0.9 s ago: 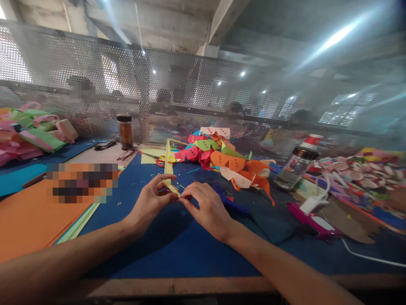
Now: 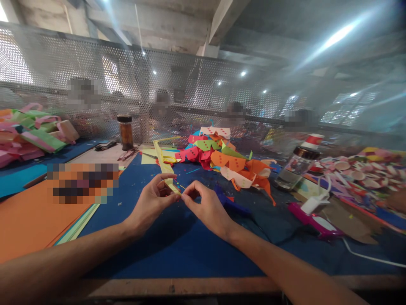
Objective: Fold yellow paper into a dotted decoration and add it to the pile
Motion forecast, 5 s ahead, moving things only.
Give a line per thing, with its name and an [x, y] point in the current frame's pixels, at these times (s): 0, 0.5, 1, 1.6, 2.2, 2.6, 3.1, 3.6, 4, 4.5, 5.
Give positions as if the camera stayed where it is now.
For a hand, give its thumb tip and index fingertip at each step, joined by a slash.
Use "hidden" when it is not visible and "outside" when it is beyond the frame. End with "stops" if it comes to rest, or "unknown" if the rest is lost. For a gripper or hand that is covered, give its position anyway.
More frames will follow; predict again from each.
yellow paper glasses with red dots: [164, 164] [161, 165] [160, 165] [161, 163] [164, 161] [165, 162] [167, 163] [168, 162] [168, 162] [172, 161] [201, 173]
left hand: [183, 195]/[177, 177] [182, 194]/[175, 176] [181, 195]/[174, 175] [183, 196]/[177, 177] [180, 195]/[178, 180] [180, 196]/[180, 185] [180, 197]/[180, 187] [180, 197]/[179, 189] [181, 199]/[181, 191] [177, 200]/[182, 192] [175, 205]/[183, 199]
right hand: [183, 195]/[185, 197] [182, 193]/[182, 193] [180, 197]/[182, 197] [182, 195]/[183, 199] [181, 193]/[182, 198] [182, 193]/[182, 198] [182, 198]/[182, 201] [181, 197]/[181, 201] [183, 199]/[183, 202] [187, 189]/[185, 194] [206, 174]/[213, 158]

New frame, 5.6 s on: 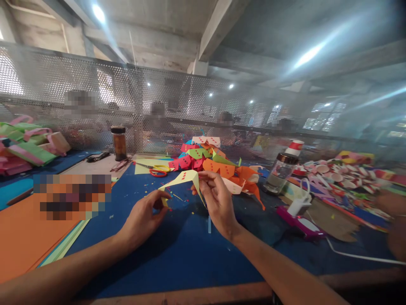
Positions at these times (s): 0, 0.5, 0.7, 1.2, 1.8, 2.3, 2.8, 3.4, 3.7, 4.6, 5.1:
yellow paper glasses with red dots: [187, 176] [180, 177] [180, 173] [179, 174] [187, 168] [170, 222] [155, 232] [152, 236] [153, 228] [145, 241] [137, 248]
left hand: [165, 207]/[171, 199] [163, 201]/[166, 194] [162, 200]/[166, 193] [165, 199]/[167, 191] [156, 193]/[158, 192] [158, 178]/[165, 179] [168, 196]/[170, 200] [164, 191]/[165, 194] [166, 190]/[167, 194] [160, 192]/[160, 198] [162, 197]/[163, 201]
right hand: [201, 181]/[198, 176] [192, 185]/[189, 194] [192, 185]/[187, 194] [190, 186]/[186, 193] [200, 177]/[194, 185] [189, 189]/[180, 199] [175, 204]/[174, 215] [180, 196]/[180, 197] [180, 192]/[179, 194] [169, 192]/[168, 191] [166, 198]/[167, 195]

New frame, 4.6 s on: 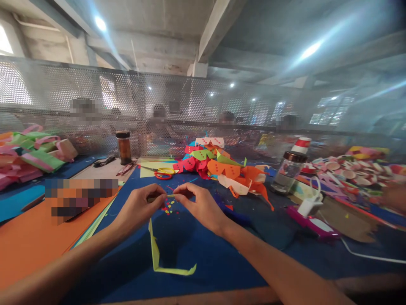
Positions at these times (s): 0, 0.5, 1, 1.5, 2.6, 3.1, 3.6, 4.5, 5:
yellow paper glasses with red dots: [154, 246] [146, 253] [148, 253] [148, 255] [146, 259] stops
left hand: [167, 196]/[167, 201] [169, 201]/[170, 205] stops
right hand: [175, 196]/[174, 195] [172, 202]/[174, 199] [174, 203]/[173, 202] stops

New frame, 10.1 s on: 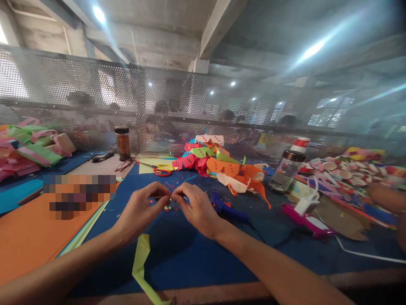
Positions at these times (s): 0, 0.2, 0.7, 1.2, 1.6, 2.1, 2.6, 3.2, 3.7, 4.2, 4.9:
yellow paper glasses with red dots: [141, 254] [144, 252] [143, 251] [145, 249] [145, 234] [146, 224] [144, 217] [147, 212] [150, 210] [156, 205] [160, 204]
left hand: [170, 197]/[170, 198] [168, 195]/[169, 197] [167, 194]/[168, 196] [166, 192]/[167, 192] [156, 185]/[157, 181] [150, 183]/[150, 179] [149, 182]/[149, 178] [150, 182]/[149, 179] [152, 182]/[150, 179] [156, 184]/[157, 181] [162, 193]/[164, 194]
right hand: [173, 195]/[174, 198] [173, 194]/[174, 196] [175, 192]/[173, 196] [177, 190]/[172, 189] [182, 184]/[180, 183] [180, 191]/[178, 193] [164, 222]/[163, 220] [168, 211]/[166, 212] [167, 218]/[166, 211] [174, 205]/[167, 203] [178, 198]/[171, 198]

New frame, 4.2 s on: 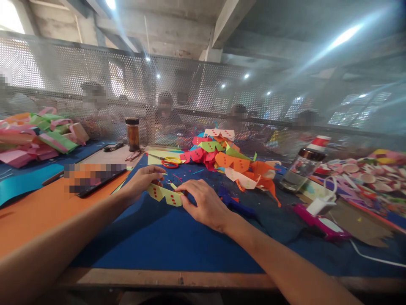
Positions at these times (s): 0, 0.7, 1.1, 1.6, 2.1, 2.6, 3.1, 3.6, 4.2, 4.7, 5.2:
left hand: [165, 175]/[166, 172] [171, 184]/[172, 185] [171, 183]/[170, 186] [172, 187]/[169, 187] [172, 189]/[168, 190] [173, 190]/[169, 191] [174, 189]/[170, 192] [173, 188]/[171, 190] [173, 190]/[172, 192] [172, 188]/[173, 190] [171, 186]/[172, 187]
right hand: [183, 196]/[176, 193] [187, 190]/[180, 189] [186, 189]/[182, 187] [183, 191]/[179, 189] [184, 191]/[178, 190] [183, 192]/[178, 191] [184, 191]/[179, 189] [183, 191]/[179, 190] [181, 194]/[175, 194] [182, 193]/[177, 194] [183, 192]/[178, 193]

